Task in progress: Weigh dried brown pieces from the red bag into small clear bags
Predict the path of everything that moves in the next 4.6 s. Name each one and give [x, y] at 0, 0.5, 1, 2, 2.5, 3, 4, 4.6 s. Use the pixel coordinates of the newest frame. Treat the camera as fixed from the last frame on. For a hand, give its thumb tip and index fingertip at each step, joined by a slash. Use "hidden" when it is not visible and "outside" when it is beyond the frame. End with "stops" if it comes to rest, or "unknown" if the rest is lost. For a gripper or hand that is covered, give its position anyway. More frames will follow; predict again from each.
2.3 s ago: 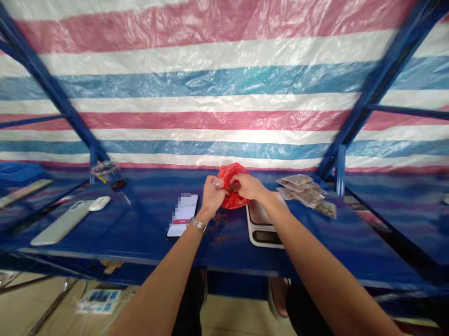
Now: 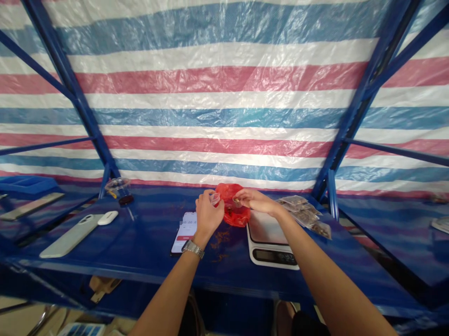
small clear zip bag: [215, 199] [223, 198] [228, 207] [222, 206] [218, 218] [214, 211] stops
left hand: [221, 201]/[217, 194] [230, 199]/[228, 191] [232, 211]/[228, 202] [228, 200]/[227, 197] [225, 225]/[219, 218] [222, 221]/[217, 206] stops
right hand: [239, 206]/[236, 200] [242, 209]/[237, 202] [236, 208]/[228, 203] [243, 198]/[232, 188] [243, 220]/[230, 215] [240, 221]/[229, 216] [238, 213]/[227, 205] [235, 222]/[230, 213]

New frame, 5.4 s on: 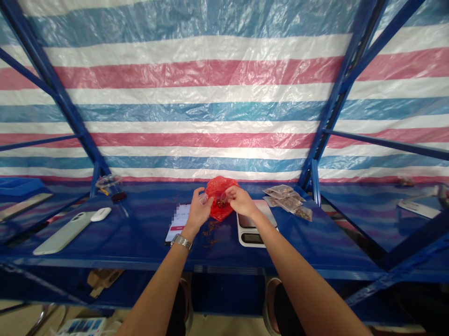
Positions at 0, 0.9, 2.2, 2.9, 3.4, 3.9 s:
small clear zip bag: [203, 199] [219, 196] [212, 200] [212, 209] [206, 198] hidden
left hand: [213, 199]/[207, 190] [229, 199]/[222, 189] [217, 205]/[219, 200] [216, 201]/[214, 197] [215, 198]/[207, 194] unknown
right hand: [232, 202]/[225, 196] [229, 196]/[213, 192] [232, 200]/[229, 195] [228, 202]/[219, 198] [233, 198]/[224, 193] [218, 194]/[206, 189]

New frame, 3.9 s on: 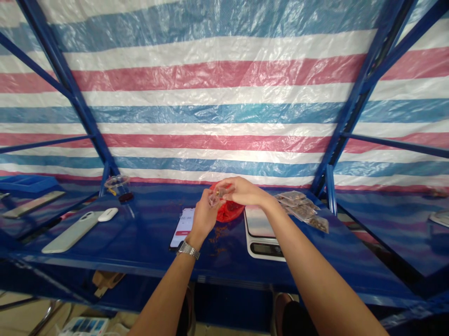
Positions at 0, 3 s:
right hand: [226, 198]/[214, 194] [235, 213]/[226, 209]

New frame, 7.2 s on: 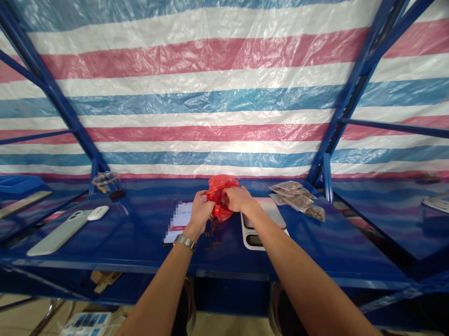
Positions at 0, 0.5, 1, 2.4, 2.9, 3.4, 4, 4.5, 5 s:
small clear zip bag: hidden [209, 205] [198, 192] [204, 186] [222, 192] [226, 198] [231, 203] stops
right hand: [229, 205]/[224, 201] [233, 201]/[224, 195] [234, 191]/[225, 188] [222, 189]/[217, 185] [225, 186]/[222, 190] [233, 190]/[229, 192] [236, 190]/[237, 193] [238, 189]/[239, 193] [233, 192]/[233, 196]

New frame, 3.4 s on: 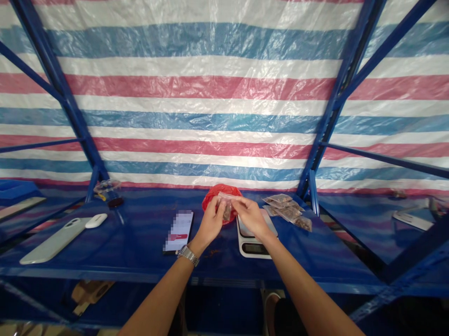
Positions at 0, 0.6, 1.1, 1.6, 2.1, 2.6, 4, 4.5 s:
small clear zip bag: [226, 207] [230, 212] [233, 211] [233, 213] [253, 219] [259, 224] [251, 217] [272, 198]
left hand: [226, 201]/[229, 203] [228, 200]/[229, 202] [231, 202]/[232, 203] [232, 203]/[232, 204] [228, 217]/[228, 209] [225, 217]/[231, 214] [226, 210]/[227, 211] [211, 209]/[201, 206]
right hand: [231, 200]/[227, 202] [234, 201]/[235, 203] [236, 199]/[237, 203] [232, 202]/[231, 205] [251, 207]/[251, 201] [274, 195]/[271, 190] [252, 216]/[250, 207] [266, 191]/[264, 189]

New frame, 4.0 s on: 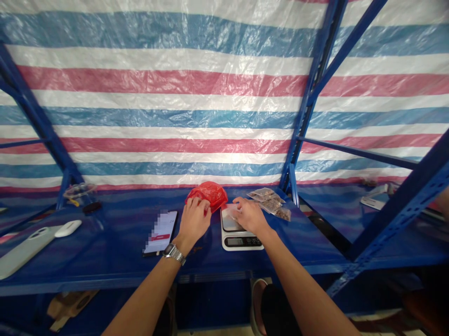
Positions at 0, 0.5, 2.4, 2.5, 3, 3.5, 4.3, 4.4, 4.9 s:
red plastic bag: [208, 197] [208, 197] [203, 204] [204, 204] [203, 207] [200, 207] [201, 204] [200, 204] [206, 202]
small clear zip bag: [234, 212] [253, 192] [257, 195] [257, 195] [257, 195] [257, 195] [254, 197] [254, 196] [242, 197]
smartphone with lit screen: [161, 232] [161, 232] [161, 232] [161, 232] [161, 232] [149, 230] [153, 229] stops
left hand: [209, 207]/[210, 208] [194, 207]/[184, 205] [196, 216]/[193, 202] [197, 217]/[195, 204] [192, 222]/[192, 210] [185, 214]/[186, 204] [220, 214]/[222, 219] [222, 213]/[225, 218] [203, 211]/[209, 205]
right hand: [235, 211]/[233, 203] [248, 186]/[246, 185] [214, 205]/[204, 204] [213, 204]/[204, 201] [215, 201]/[208, 198] [208, 200]/[199, 202] [260, 195]/[257, 191] [261, 193]/[259, 188] [251, 196]/[244, 190]

